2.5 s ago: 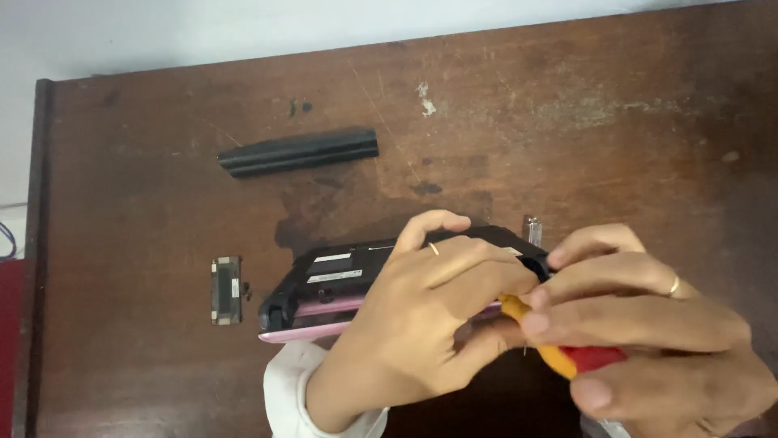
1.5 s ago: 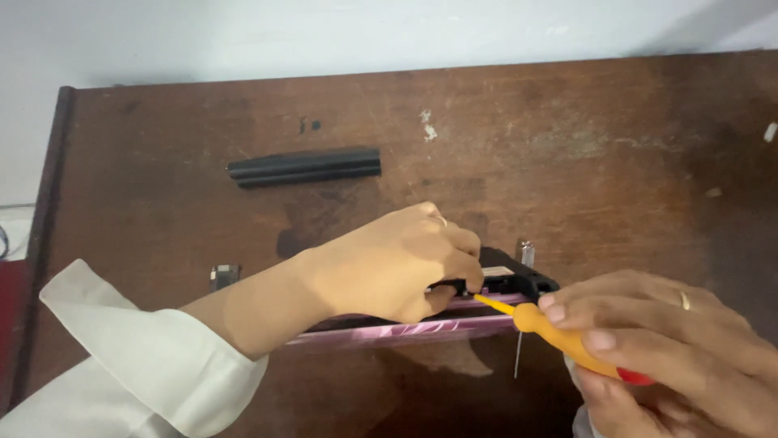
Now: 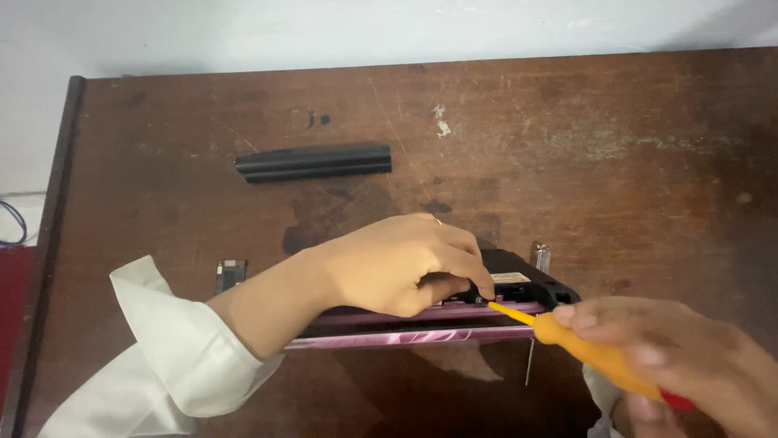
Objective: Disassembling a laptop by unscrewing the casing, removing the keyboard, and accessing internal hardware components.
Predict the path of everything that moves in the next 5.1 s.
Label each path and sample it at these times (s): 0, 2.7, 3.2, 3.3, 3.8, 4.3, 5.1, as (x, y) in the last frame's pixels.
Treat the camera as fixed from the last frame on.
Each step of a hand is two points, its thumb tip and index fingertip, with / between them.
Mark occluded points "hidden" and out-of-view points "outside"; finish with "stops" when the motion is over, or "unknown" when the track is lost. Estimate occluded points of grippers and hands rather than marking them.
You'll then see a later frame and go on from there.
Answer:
pink laptop: (428, 310) (457, 300) (457, 300) (457, 300) (457, 300) (448, 301) (443, 344)
yellow screwdriver with red cap: (586, 349) hidden hidden hidden (664, 287) (560, 306) (560, 306)
left hand: (461, 285)/(489, 301) (249, 315)/(250, 314) (217, 319)/(216, 320) (220, 318)/(218, 322) (288, 324)/(273, 322) (322, 321)/(327, 273) (299, 340)/(300, 339)

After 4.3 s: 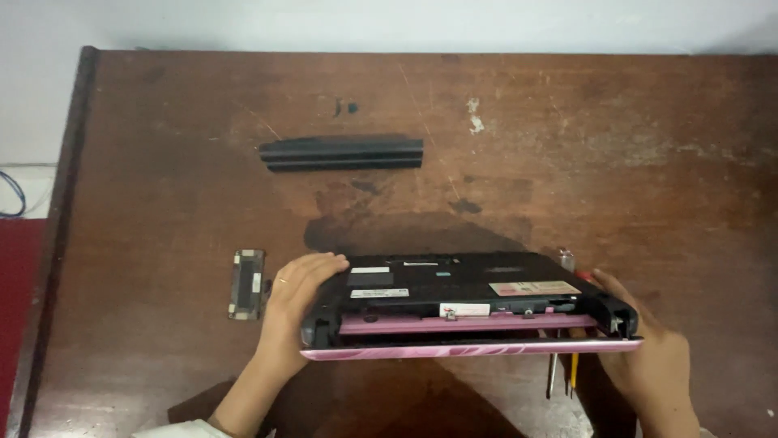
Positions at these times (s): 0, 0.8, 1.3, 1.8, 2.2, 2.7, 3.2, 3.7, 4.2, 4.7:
pink laptop: (464, 302) (457, 345) (418, 319) (426, 276) (414, 268) (421, 259) (426, 242) (413, 253) stops
pink laptop keyboard: hidden hidden hidden hidden (402, 278) (419, 283) (418, 297) (410, 303) (407, 310) (407, 310)
left hand: (336, 317)/(343, 268) (310, 334)/(311, 333) (351, 324)/(342, 325) (329, 298)/(323, 297) (309, 295)/(306, 285) (320, 300)/(316, 295) (321, 313)/(323, 320) (333, 323)/(310, 332) (326, 310)/(316, 292) (398, 288)/(386, 261)
right hand: (595, 329)/(598, 286) (579, 364)/(570, 370) (560, 302)/(556, 327) (633, 238)/(597, 265) (732, 222)/(608, 277) (643, 220)/(603, 237) (579, 176)/(542, 179) (514, 197)/(505, 195) (464, 262)/(462, 246) (431, 272)/(464, 256)

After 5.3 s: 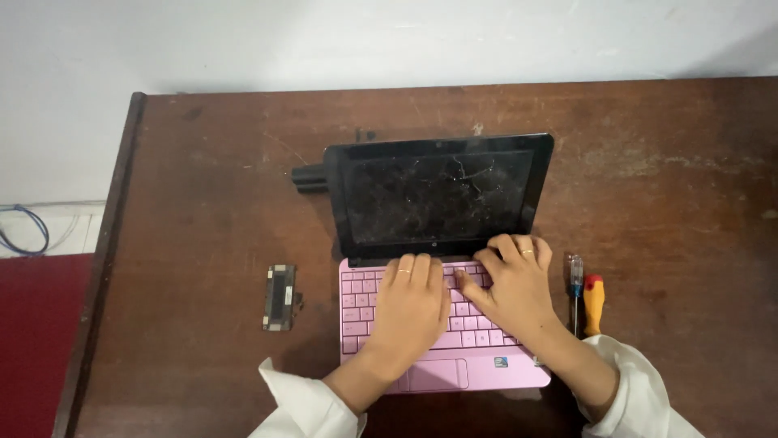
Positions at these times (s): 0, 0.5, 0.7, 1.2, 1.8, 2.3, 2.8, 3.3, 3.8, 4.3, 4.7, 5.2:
left hand: (445, 284)/(437, 265) (453, 285)/(449, 262) (452, 286)/(447, 263) (458, 286)/(447, 268) (457, 282)/(449, 272) (457, 282)/(450, 272) (459, 281)/(452, 268) (469, 293)/(468, 269) (472, 295)/(468, 269) (484, 296)/(478, 269) (479, 292)/(477, 266) (481, 298)/(478, 271)
right hand: (462, 276)/(476, 258) (469, 274)/(474, 264) (471, 276)/(477, 265) (472, 270)/(475, 266) (472, 276)/(480, 265) (475, 273)/(481, 273) (475, 259)/(477, 279) (478, 255)/(477, 273) (484, 256)/(478, 276) (502, 296)/(500, 271) (494, 284)/(497, 269) (496, 283)/(503, 274)

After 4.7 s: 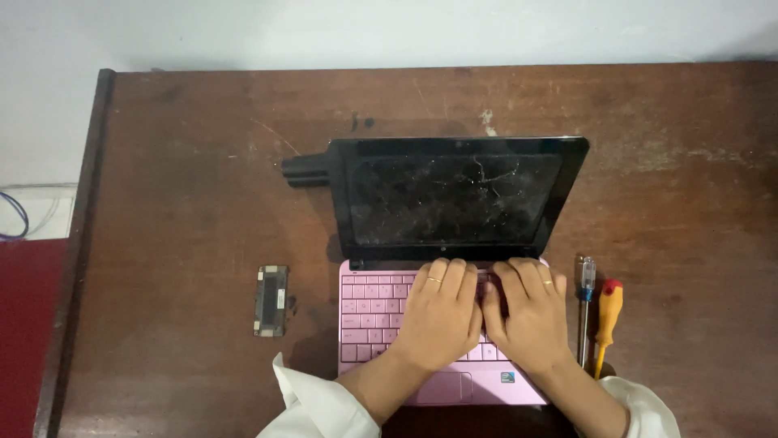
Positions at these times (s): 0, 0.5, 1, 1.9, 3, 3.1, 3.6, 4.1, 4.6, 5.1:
pink laptop keyboard: (444, 318) (444, 317) (445, 316) (448, 314) (446, 313) (445, 313) (447, 315) (444, 323) (441, 342) (471, 320)
left hand: (476, 296)/(474, 268) (478, 302)/(475, 273) (476, 293)/(466, 274) (469, 291)/(458, 276) (463, 297)/(455, 276) (463, 297)/(455, 274) (396, 363)/(344, 279) (381, 373)/(335, 285) (380, 368)/(354, 303) (366, 328)/(351, 305)
right hand: (491, 286)/(495, 269) (493, 284)/(501, 274) (493, 275)/(500, 275) (480, 258)/(486, 281) (471, 258)/(476, 276) (470, 260)/(473, 275) (466, 266)/(471, 271) (472, 270)/(476, 282) (488, 319)/(500, 317) (600, 316)/(628, 295)

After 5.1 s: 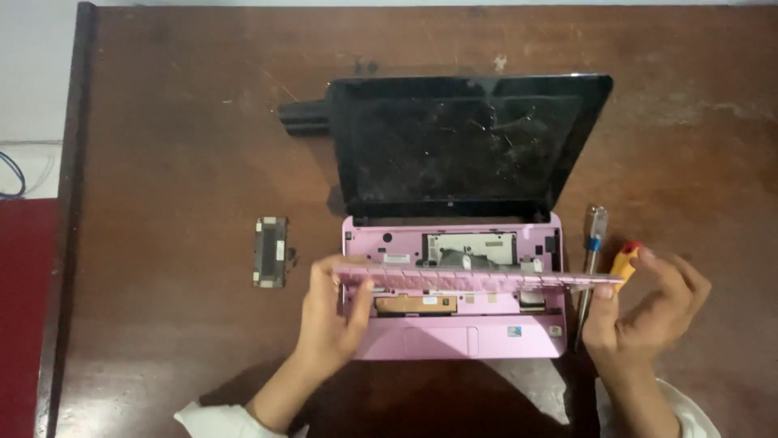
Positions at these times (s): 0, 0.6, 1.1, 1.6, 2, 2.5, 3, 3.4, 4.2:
pink laptop keyboard: (477, 280) (463, 255) (459, 251) (461, 241) (514, 231) (539, 269) (541, 278) (610, 303) (766, 274)
left hand: (368, 287)/(353, 263) (362, 273)/(339, 260) (360, 271)/(338, 260) (346, 276)/(325, 249) (384, 296)/(369, 254) (413, 308)/(405, 266) (417, 309)/(411, 272) (480, 356)/(474, 310) (478, 391)/(493, 360)
right hand: (611, 278)/(643, 257) (544, 308)/(537, 315) (539, 306)/(534, 312) (535, 312)/(523, 310) (507, 343)/(491, 325) (516, 337)/(526, 340) (530, 340)/(534, 342) (550, 383)/(547, 306) outside/(671, 228)

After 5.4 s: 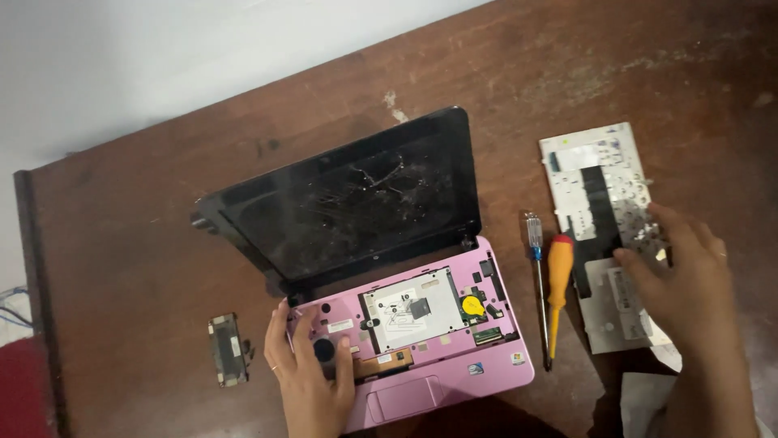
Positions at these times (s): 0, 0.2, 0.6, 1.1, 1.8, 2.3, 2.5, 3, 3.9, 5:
yellow screwdriver with red cap: (558, 292) (558, 292) (558, 292) (558, 292) (539, 288) (554, 301) (526, 330) (495, 306) (494, 298) (460, 325)
pink laptop keyboard: (604, 237) (578, 240) (561, 251) (558, 253) stops
left hand: (343, 340)/(315, 312) (344, 338)/(316, 311) (345, 337)/(316, 309) (344, 339)/(314, 310) (343, 343)/(316, 315) (379, 363)/(373, 335) (422, 394)/(411, 347) (436, 417)/(421, 376) (436, 416)/(420, 369) (465, 338)/(446, 284)
right hand: (624, 254)/(651, 209) (604, 260)/(621, 211) (580, 269)/(588, 222) (574, 265)/(583, 227) (528, 292)/(534, 240) (556, 314)/(604, 300) (501, 333)/(532, 352) (472, 308)/(503, 319) (470, 303)/(495, 301) (465, 347)/(435, 329)

